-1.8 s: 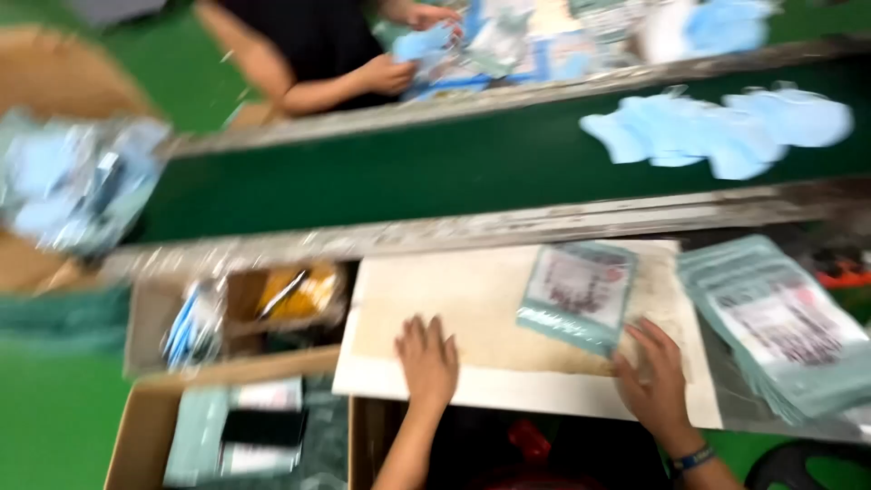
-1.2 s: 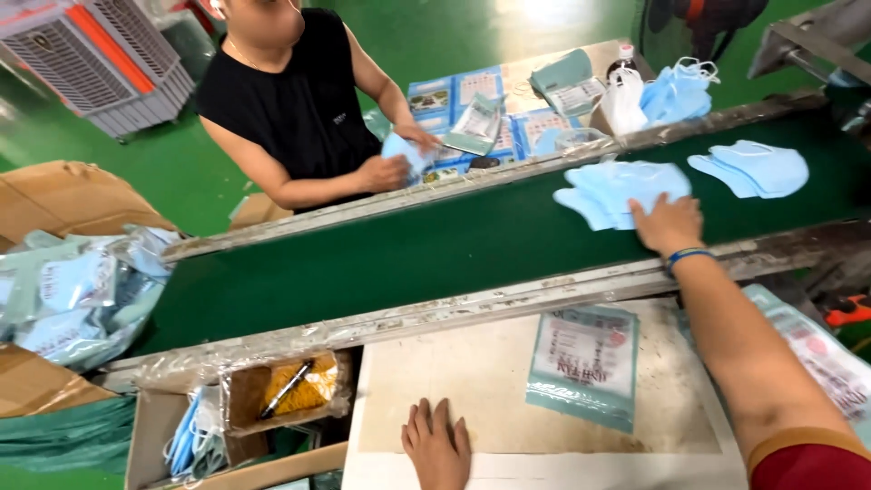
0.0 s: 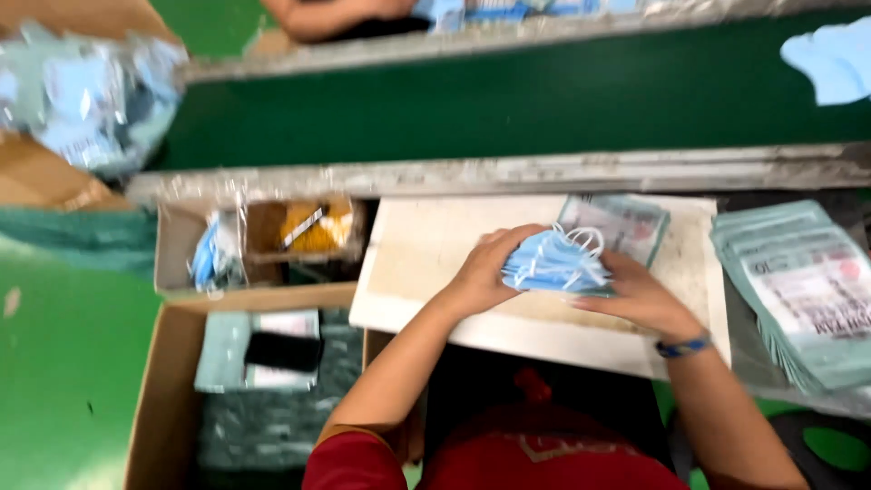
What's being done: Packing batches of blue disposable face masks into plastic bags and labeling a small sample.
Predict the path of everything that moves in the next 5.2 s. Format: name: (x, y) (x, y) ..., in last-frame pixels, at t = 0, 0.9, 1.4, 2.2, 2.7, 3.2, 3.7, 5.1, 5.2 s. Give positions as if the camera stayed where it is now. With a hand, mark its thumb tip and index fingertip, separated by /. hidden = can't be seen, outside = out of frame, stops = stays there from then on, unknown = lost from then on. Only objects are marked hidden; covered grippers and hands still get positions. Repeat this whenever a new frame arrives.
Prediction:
batch of blue face masks: (555, 263) (540, 309) (560, 335) (569, 383) (539, 317) (591, 326) (593, 400) (593, 407) (604, 408)
printed teal plastic bag: (615, 229) (615, 229) (615, 229) (592, 265) (580, 283) (592, 326) (582, 408) (597, 398) (607, 396)
left hand: (536, 290)/(539, 232) (534, 323)/(528, 279) (536, 365)/(542, 324) (568, 381)/(570, 360) (542, 311)/(539, 301) (562, 359)/(578, 353) (587, 430)/(589, 418) (582, 389)/(579, 378) (583, 395)/(581, 362)
right hand: (581, 302)/(580, 250) (539, 334)/(541, 296) (537, 374)/(533, 342) (572, 291)/(564, 275) (577, 303)/(574, 279) (560, 387)/(547, 333) (579, 406)/(569, 360) (607, 389)/(602, 378) (620, 386)/(618, 375)

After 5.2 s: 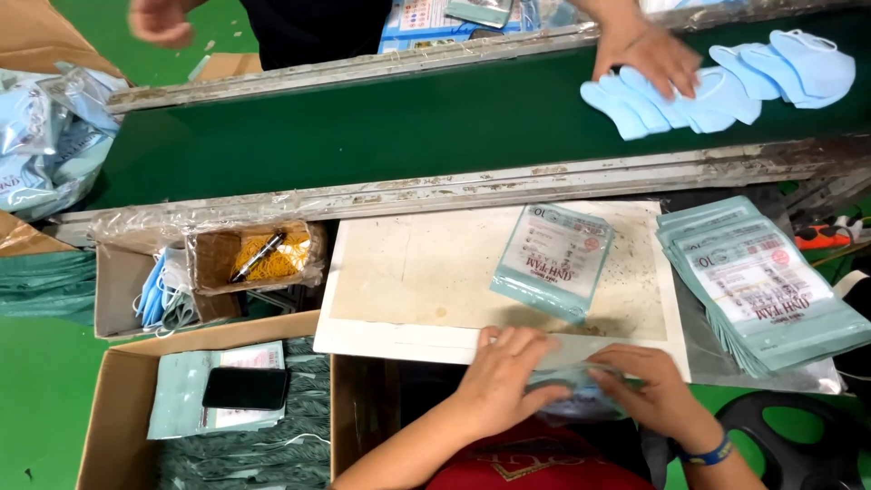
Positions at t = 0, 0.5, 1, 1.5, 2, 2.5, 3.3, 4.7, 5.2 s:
batch of blue face masks: (580, 399) (584, 402) (578, 398) (593, 406) (445, 224) hidden hidden hidden hidden
printed teal plastic bag: (578, 385) (584, 386) (576, 386) (582, 389) (424, 227) hidden hidden hidden hidden
batch of blue face masks: hidden hidden hidden hidden hidden hidden (637, 87) (572, 101) (483, 200)
left hand: (560, 389)/(554, 356) (558, 387)/(554, 365) (565, 383)/(562, 378) (548, 384)/(537, 376) (364, 257)/(376, 244) (403, 279)/(396, 265) (421, 309)/(411, 292) (553, 97)/(513, 94) (469, 207)/(451, 175)
right hand: (594, 376)/(591, 366) (605, 378)/(600, 364) (593, 382)/(590, 368) (640, 367)/(631, 360) (687, 292)/(677, 292) (606, 308)/(610, 309) (663, 139)/(676, 121) (573, 130)/(582, 111) (587, 105)/(626, 63)

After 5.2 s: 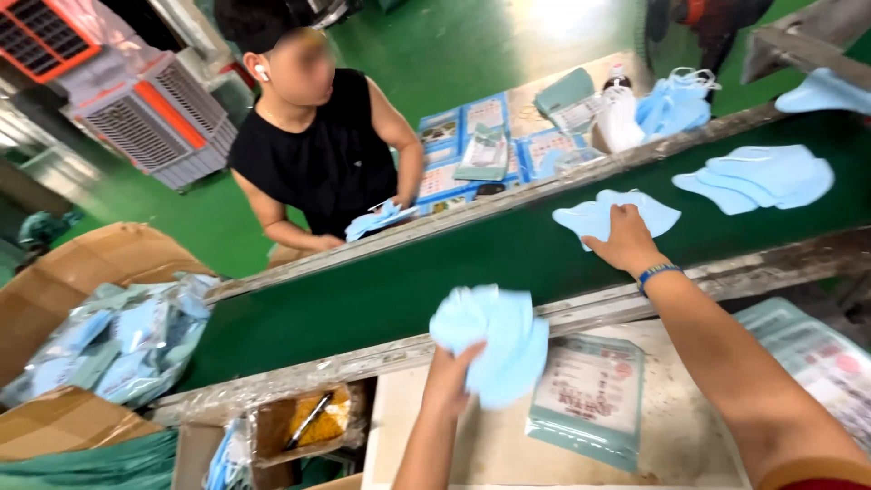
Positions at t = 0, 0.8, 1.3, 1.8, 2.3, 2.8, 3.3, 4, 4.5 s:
batch of blue face masks: (490, 340) (459, 391) (500, 458) (509, 466) (535, 487) outside outside (529, 470) (533, 462)
printed teal plastic bag: (589, 397) (589, 397) (589, 397) (589, 397) (589, 397) (575, 412) (584, 400) (597, 437) (554, 439)
left hand: (482, 346)/(466, 315) (480, 421)/(450, 389) outside/(437, 405) outside/(482, 438) outside/(507, 461) outside outside (528, 471)/(527, 435) (526, 461)/(527, 451)
right hand: (585, 235)/(612, 196) (484, 467)/(465, 434) outside/(528, 412) outside/(528, 445) outside/(531, 468) (581, 471)/(575, 456) (589, 438)/(587, 420) (568, 449)/(559, 429) (548, 455)/(538, 423)

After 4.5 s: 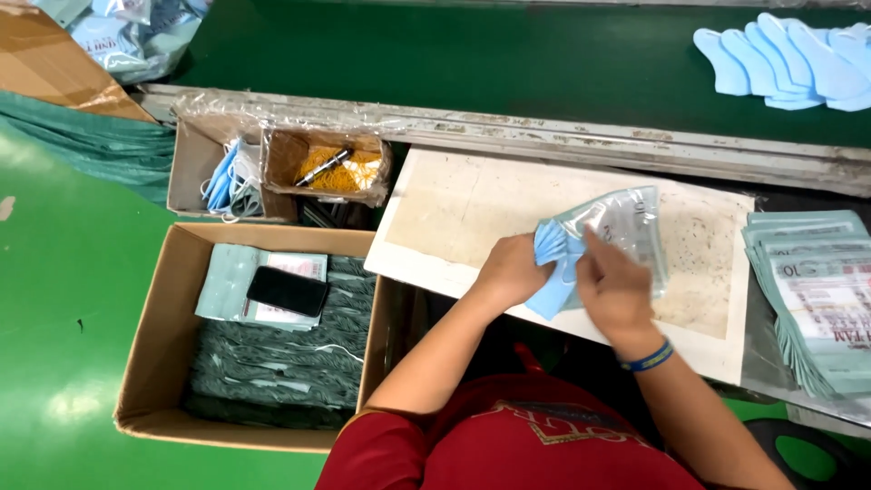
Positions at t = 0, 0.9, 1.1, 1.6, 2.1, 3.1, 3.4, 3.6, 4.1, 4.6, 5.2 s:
batch of blue face masks: (562, 261) (600, 312) (597, 321) (634, 319) (596, 344) (593, 342) (544, 227) outside hidden hidden hidden
printed teal plastic bag: (610, 242) (599, 311) (604, 318) (646, 325) (617, 365) (617, 349) (530, 229) outside hidden hidden hidden
stack of printed teal plastic bags: (819, 299) (819, 299) (819, 299) (819, 299) (819, 299) (819, 299) (819, 299) (819, 299) (813, 267) (648, 245) (468, 320)
left hand: (551, 260)/(551, 253) (571, 336)/(587, 331) (560, 350)/(575, 348) (568, 361)/(576, 332) (558, 357)/(580, 334) (579, 324)/(562, 319) (466, 201)/(473, 192) (276, 122)/(257, 99) (476, 245)/(474, 231) (609, 285)/(611, 262) (568, 306)/(561, 290)
right hand: (581, 259)/(582, 229) (612, 303)/(657, 232) (603, 311)/(614, 260) (666, 307)/(680, 286) (576, 353)/(569, 334) (627, 313)/(628, 313) (730, 264)/(717, 264) (702, 303)/(688, 295) (805, 275)/(854, 273) (658, 249)/(682, 230) (581, 267)/(599, 258)

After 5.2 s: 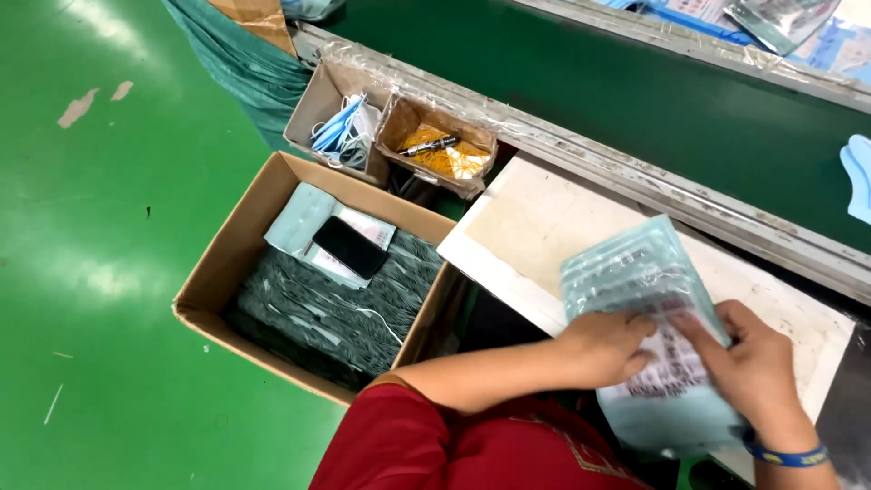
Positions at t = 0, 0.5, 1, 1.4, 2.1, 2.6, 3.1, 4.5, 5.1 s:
stack of printed teal plastic bags: (648, 338) (617, 335) (636, 364) (727, 312) (789, 315) stops
batch of blue face masks: (857, 177) (857, 177) (857, 177) (857, 177) (823, 166) (765, 139) (611, 248) (575, 303) (604, 310)
printed teal plastic bag: hidden hidden hidden (724, 308) (768, 312) stops
left hand: (651, 363)/(646, 345) (639, 342)/(638, 333) (501, 188)/(499, 179) (422, 154)/(405, 126) (596, 236)/(605, 214) (759, 157)/(727, 121) (590, 273)/(596, 235) (563, 314)/(573, 268) (562, 356)/(573, 337)
right hand: (677, 330)/(695, 328) (653, 317)/(673, 318) (651, 349)/(669, 322) (754, 307)/(755, 323) (821, 202)/(855, 216) (751, 186)/(761, 181) (634, 303)/(653, 234) (572, 327)/(585, 303) (580, 350)/(570, 326)

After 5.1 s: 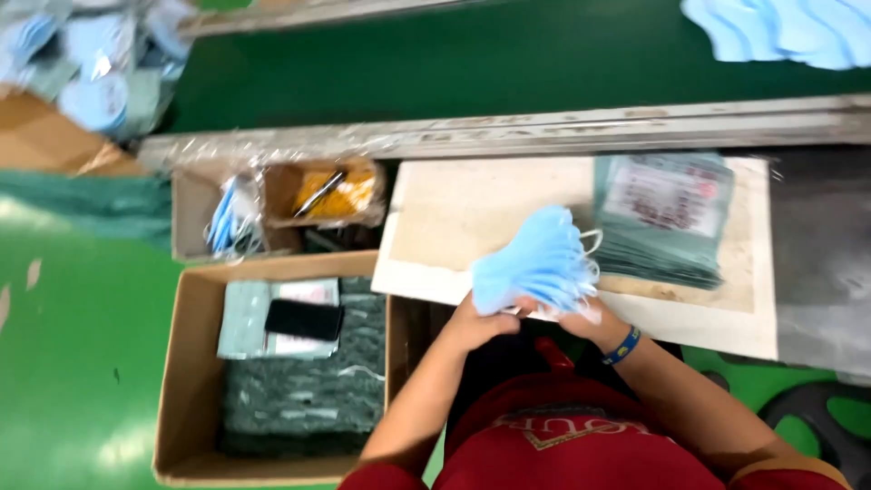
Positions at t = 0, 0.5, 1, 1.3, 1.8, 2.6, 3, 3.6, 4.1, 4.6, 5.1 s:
batch of blue face masks: (539, 265) (579, 303) (630, 312) (610, 250) (622, 206) (623, 319) (635, 331) (662, 357) (622, 334) outside hidden
printed teal plastic bag: (664, 204) (662, 199) (672, 198) (660, 223) (683, 208) (630, 312) (635, 321) (657, 350) (613, 327) (8, 17) hidden
batch of blue face masks: (769, 30) (769, 30) (769, 30) (769, 30) (769, 30) (769, 30) (769, 30) (769, 30) (769, 30) (769, 30) (623, 22)
left hand: (519, 328)/(523, 304) (549, 299)/(574, 257) (618, 305)/(636, 284) (583, 244)/(595, 234) (594, 223)/(600, 219) (599, 325)/(603, 324) (590, 330)/(596, 320) (632, 326)/(619, 318) (562, 313)/(561, 293) (259, 157)/(284, 158) (596, 31)/(545, 36)
right hand: (539, 309)/(522, 291) (653, 252)/(658, 241) (649, 216)/(626, 206) (669, 222)/(648, 211) (593, 239)/(607, 196) (627, 323)/(617, 293) (625, 310)/(621, 297) (697, 315)/(699, 301) (655, 279)/(654, 262) (656, 78)/(675, 49) (639, 61)/(670, 41)

